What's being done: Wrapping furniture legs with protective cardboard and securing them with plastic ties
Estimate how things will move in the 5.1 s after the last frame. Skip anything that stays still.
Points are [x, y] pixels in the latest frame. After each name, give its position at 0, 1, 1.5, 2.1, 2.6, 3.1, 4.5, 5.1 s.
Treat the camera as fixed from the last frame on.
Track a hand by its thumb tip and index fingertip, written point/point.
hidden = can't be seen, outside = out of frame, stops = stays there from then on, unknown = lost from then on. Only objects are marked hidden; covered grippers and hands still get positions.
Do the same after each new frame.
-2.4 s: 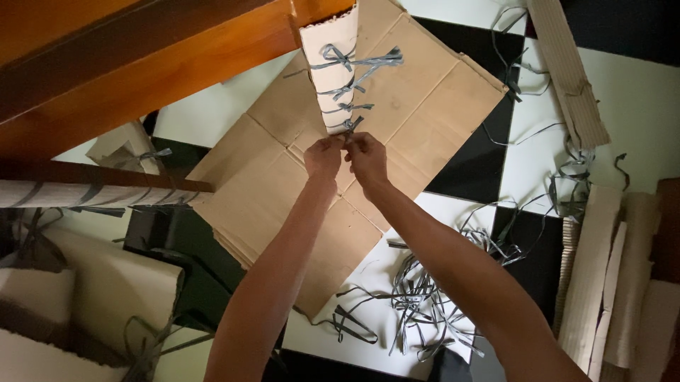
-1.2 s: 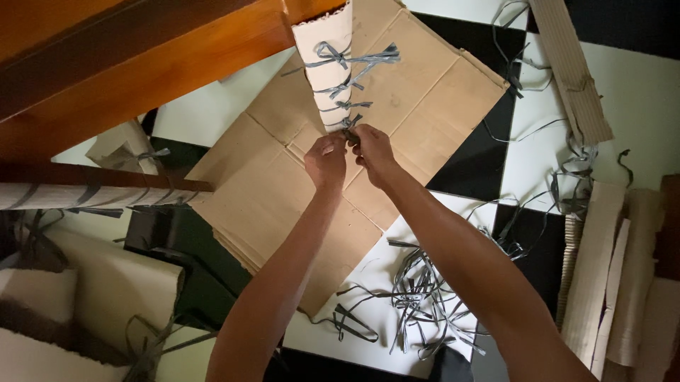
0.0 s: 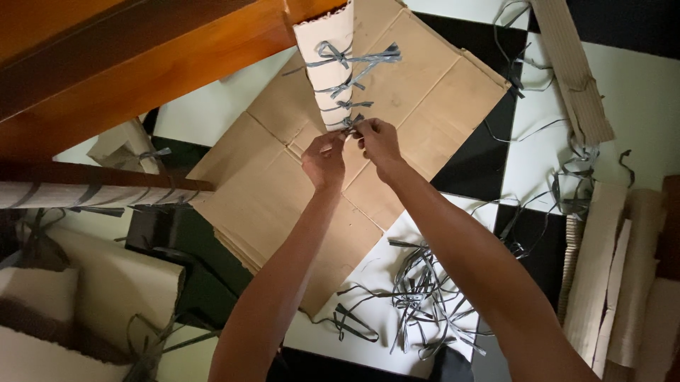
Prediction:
wooden table with cardboard-wrapped legs: [138, 69] [138, 69] [138, 69] [176, 69] [184, 69] [196, 61] [213, 30] [218, 30]
left hand: [342, 137]/[338, 133] [335, 167]/[337, 168] [200, 241]/[199, 234] [171, 218]/[157, 205] [174, 214]/[152, 202] [188, 212]/[170, 206] outside outside
right hand: [360, 124]/[355, 130] [474, 123]/[463, 129] [504, 58]/[509, 52] [326, 71]/[345, 44] [339, 57]/[345, 43] [364, 10]/outside [158, 39]/outside [118, 29]/outside

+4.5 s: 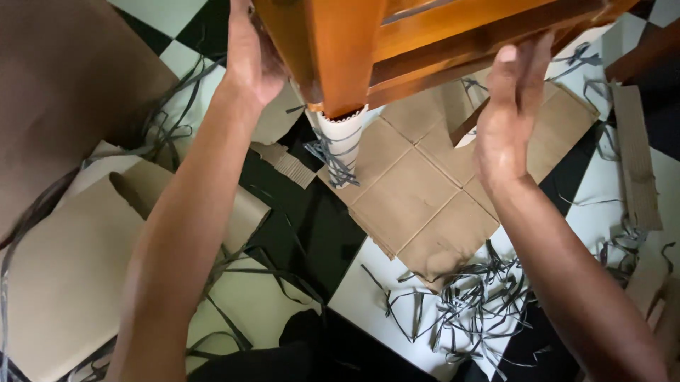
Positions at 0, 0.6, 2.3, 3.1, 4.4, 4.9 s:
wooden table with cardboard-wrapped legs: [393, 48] [401, 48] [423, 70] [421, 75] [403, 73] [363, 84]
left hand: outside/[285, 3] outside/[297, 21] [201, 27]/[246, 17] [268, 25]/[290, 32] [313, 221]/[320, 212] unknown
right hand: [512, 61]/[547, 35] [486, 49]/[553, 29] [586, 99]/[599, 54] [621, 57]/[621, 66] [538, 80]/[568, 75] [584, 188]/[609, 177]

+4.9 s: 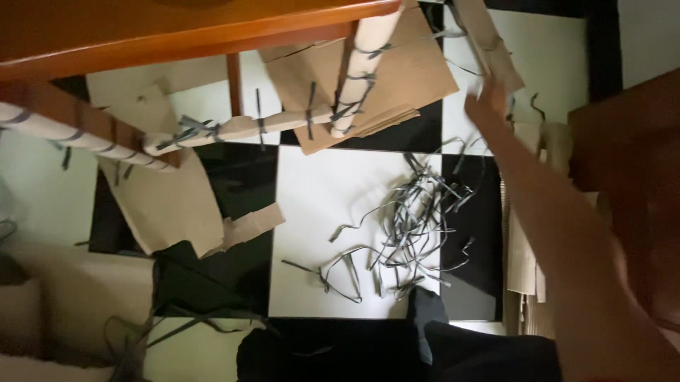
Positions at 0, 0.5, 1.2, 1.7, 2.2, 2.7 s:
small tangle of grey plastic ties: [499, 123] [499, 123] [499, 123] [417, 183] [405, 198] [405, 198]
long grey plastic tie: [452, 48] [452, 48] [452, 48] [452, 48] [508, 123] [384, 176]
long corrugated cardboard strip: [487, 40] [487, 40] [487, 40] [487, 40] [487, 40] [424, 77]
right hand: [473, 87]/[489, 71] [424, 174]/[449, 158] [472, 142]/[499, 121] [402, 196]/[406, 180] [483, 146]/[504, 127] [360, 218]/[360, 204]

